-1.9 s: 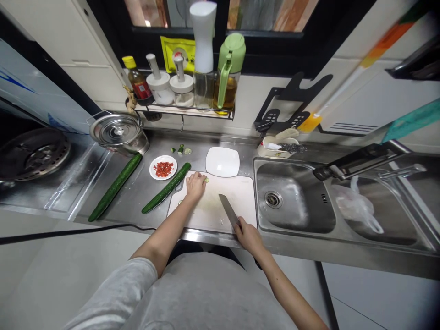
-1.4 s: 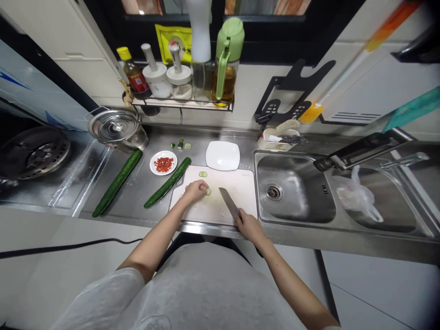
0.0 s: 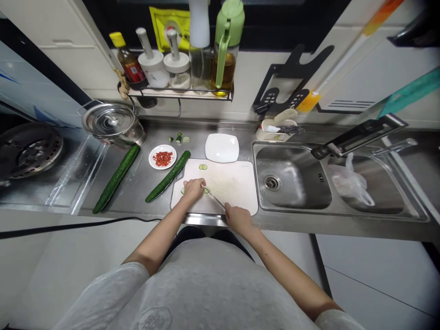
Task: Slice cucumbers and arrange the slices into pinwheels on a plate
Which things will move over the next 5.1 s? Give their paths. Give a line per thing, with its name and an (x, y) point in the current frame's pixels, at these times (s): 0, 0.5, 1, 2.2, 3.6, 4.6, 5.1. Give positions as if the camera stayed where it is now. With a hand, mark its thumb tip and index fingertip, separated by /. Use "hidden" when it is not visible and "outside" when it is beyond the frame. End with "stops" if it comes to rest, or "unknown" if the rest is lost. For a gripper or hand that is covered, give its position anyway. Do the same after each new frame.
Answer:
kitchen knife with black handle: (221, 204) (220, 204) (221, 205) (234, 207) (238, 203) (227, 205) (223, 204)
cucumber slice: (206, 191) (207, 190) (206, 190) (190, 190) hidden (184, 191) (184, 191)
cucumber slice: (201, 167) (201, 167) (201, 167) (201, 167) (205, 167) (208, 191) (207, 191)
left hand: (202, 187)/(205, 186) (201, 186)/(206, 187) (201, 187)/(206, 187) (191, 189)/(189, 189) (204, 168)/(206, 166) (202, 189)/(205, 188) (201, 189)/(204, 187)
right hand: (229, 211)/(227, 210) (231, 212)/(226, 208) (233, 214)/(228, 211) (239, 215)/(238, 215) (243, 213)/(243, 213) (234, 214)/(233, 211) (230, 211)/(229, 210)

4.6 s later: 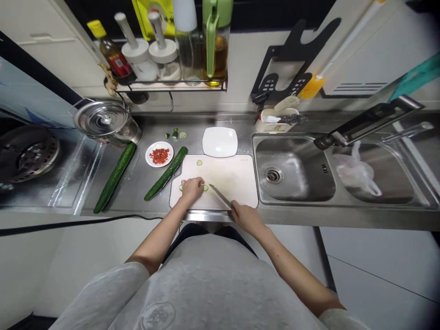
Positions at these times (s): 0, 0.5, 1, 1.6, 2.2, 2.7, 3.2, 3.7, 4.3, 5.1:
kitchen knife with black handle: (225, 201) (221, 200) (221, 199) (220, 198) (221, 199) (224, 199) (237, 193) (232, 196) (232, 198) (237, 195)
cucumber slice: (206, 187) (205, 188) (205, 188) (204, 188) (205, 188) (205, 187) (206, 188) (182, 187) stops
left hand: (200, 185)/(203, 184) (200, 186)/(202, 183) (200, 185)/(202, 183) (199, 185)/(203, 184) (201, 187)/(204, 185) (206, 187)/(204, 185) (206, 187)/(205, 188) (184, 186)/(182, 187) (182, 186)/(180, 185) (199, 162)/(200, 159)
right hand: (233, 209)/(232, 207) (229, 206)/(228, 205) (229, 205)/(229, 205) (230, 205)/(228, 203) (231, 206)/(228, 204) (236, 208)/(233, 207) (242, 201)/(242, 202) (238, 204)/(237, 205) (238, 205)/(238, 207) (242, 205)/(243, 206)

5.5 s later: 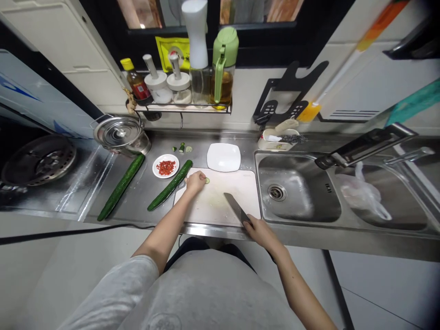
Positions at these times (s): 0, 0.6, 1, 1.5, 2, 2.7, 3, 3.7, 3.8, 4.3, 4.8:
kitchen knife with black handle: (239, 212) (228, 214) (228, 214) (224, 213) (223, 212) (222, 210) (223, 211) (226, 215) (226, 216) (230, 218) (250, 209)
cucumber slice: (207, 181) (209, 199) stops
left hand: (206, 180)/(205, 179) (203, 196)/(206, 197) (207, 198)/(210, 196) (204, 196)/(207, 195) (204, 196)/(208, 196) (204, 196)/(208, 196) (204, 196)/(208, 196) (204, 196)/(207, 196) (204, 196)/(207, 196) (206, 197)/(208, 197) (208, 198)/(208, 197)
right hand: (245, 222)/(245, 223) (235, 223)/(235, 224) (237, 223)/(236, 224) (232, 219)/(231, 220) (233, 218)/(231, 217) (233, 217)/(230, 216) (233, 217)/(230, 216) (237, 222)/(234, 220) (238, 223)/(234, 221) (238, 225)/(237, 223) (247, 207)/(250, 209)

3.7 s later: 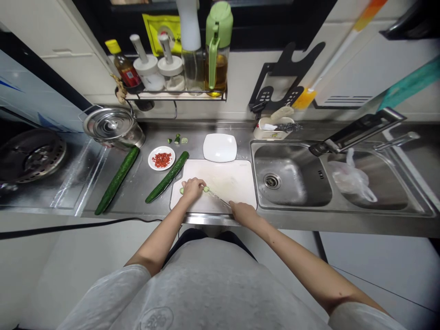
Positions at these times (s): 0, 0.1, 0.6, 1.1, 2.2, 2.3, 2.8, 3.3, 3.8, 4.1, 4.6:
kitchen knife with black handle: (223, 202) (224, 202) (228, 204) (246, 195) (247, 182) stops
white squarish plate: (220, 148) (220, 148) (220, 148) (220, 148) (220, 148) (220, 148) (220, 148) (221, 147) (220, 159) (218, 178) (217, 185)
cucumber slice: (206, 189) (206, 189) (207, 189) (207, 190) (200, 188) (193, 189) hidden hidden hidden hidden hidden
left hand: (202, 186)/(205, 186) (202, 186)/(205, 186) (204, 187)/(206, 187) (206, 188)/(206, 187) (197, 187)/(198, 186) (191, 187)/(192, 187) (195, 175)/(196, 171) (206, 155)/(206, 152) (202, 170)/(203, 167) (198, 189)/(199, 184) (197, 194)/(197, 189)
right hand: (235, 209)/(232, 208) (235, 210)/(232, 209) (236, 212)/(235, 210) (244, 195)/(247, 197) (248, 182)/(255, 177) (248, 178)/(252, 174) (242, 153)/(244, 150) (239, 153)/(238, 153) (242, 164)/(240, 165) (240, 184)/(239, 184) (238, 190)/(237, 190)

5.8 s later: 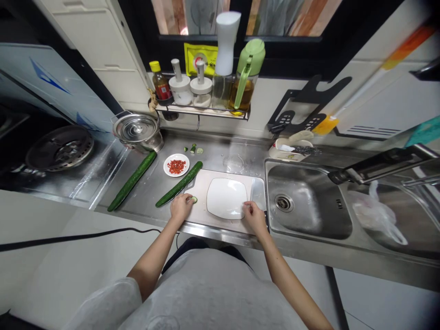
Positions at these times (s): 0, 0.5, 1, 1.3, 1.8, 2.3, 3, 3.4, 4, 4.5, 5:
cucumber slice: hidden hidden hidden hidden hidden (189, 192) (204, 198) (209, 200) (211, 195) (227, 187) (227, 186)
left hand: (194, 198)/(192, 197) (192, 198)/(193, 195) (191, 198)/(194, 198) (192, 198)/(195, 196) (192, 199)/(195, 199) (191, 198)/(192, 192) (199, 192)/(203, 203) (209, 198)/(208, 203) (214, 198)/(211, 200) (231, 185)/(227, 188) (230, 183)/(226, 185)
right hand: (246, 206)/(244, 204) (242, 202)/(239, 202) (242, 204)/(239, 204) (242, 205)/(238, 205) (238, 207)/(236, 209) (210, 203)/(209, 202) (209, 197)/(208, 198) (213, 201)/(212, 203) (215, 201)/(214, 203) (230, 190)/(227, 191) (231, 186)/(229, 188)

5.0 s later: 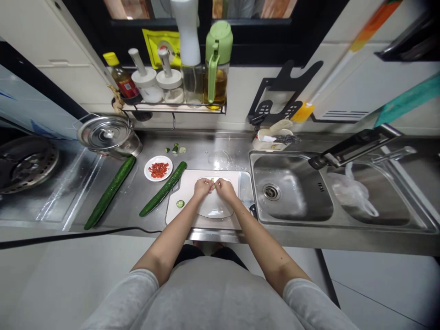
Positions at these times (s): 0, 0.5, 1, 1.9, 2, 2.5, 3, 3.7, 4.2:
left hand: (215, 181)/(212, 183) (213, 181)/(211, 183) (213, 181)/(211, 183) (211, 180)/(209, 181) (211, 180)/(209, 181) (211, 180)/(209, 182) (211, 181)/(209, 182) (206, 181)/(204, 183) (175, 201)/(174, 199)

